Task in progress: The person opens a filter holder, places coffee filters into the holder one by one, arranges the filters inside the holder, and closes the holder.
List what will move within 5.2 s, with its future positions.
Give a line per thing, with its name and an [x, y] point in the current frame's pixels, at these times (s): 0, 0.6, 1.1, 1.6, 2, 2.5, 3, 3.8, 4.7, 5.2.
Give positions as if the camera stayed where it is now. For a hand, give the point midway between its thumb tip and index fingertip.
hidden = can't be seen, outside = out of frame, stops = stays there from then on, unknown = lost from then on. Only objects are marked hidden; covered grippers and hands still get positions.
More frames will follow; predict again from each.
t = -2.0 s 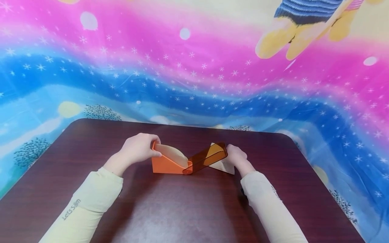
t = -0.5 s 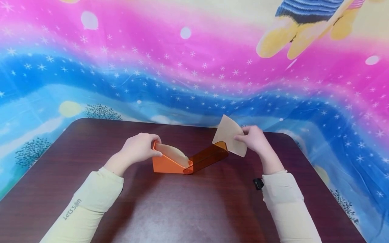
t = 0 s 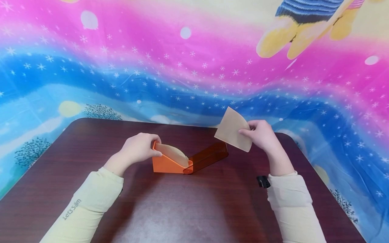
brown paper coffee filter: [233, 130] [232, 127] [227, 126] [214, 128] [209, 130] [208, 131] [200, 136] [188, 143] [180, 150] [176, 150]
right hand: [243, 132] [243, 130] [238, 129] [226, 130] [220, 132] [218, 133] [210, 136] [199, 143] [189, 150] [185, 152]

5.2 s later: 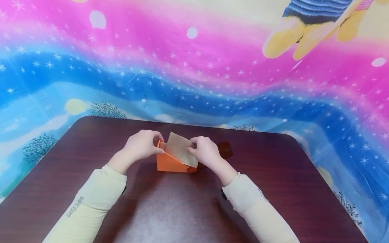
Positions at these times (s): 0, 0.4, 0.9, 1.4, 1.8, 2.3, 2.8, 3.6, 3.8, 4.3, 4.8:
right hand: [189, 151] [187, 150] [186, 150] [184, 154] [182, 156] [182, 156] [184, 154] [194, 145] [204, 143] [223, 149] [212, 144]

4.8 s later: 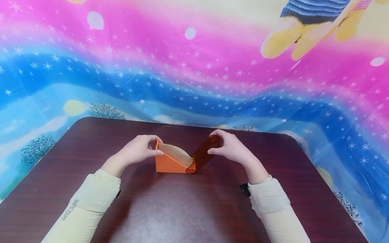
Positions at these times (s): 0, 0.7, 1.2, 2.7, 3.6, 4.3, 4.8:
right hand: [210, 144] [199, 147] [193, 151] [183, 155] [181, 157] stops

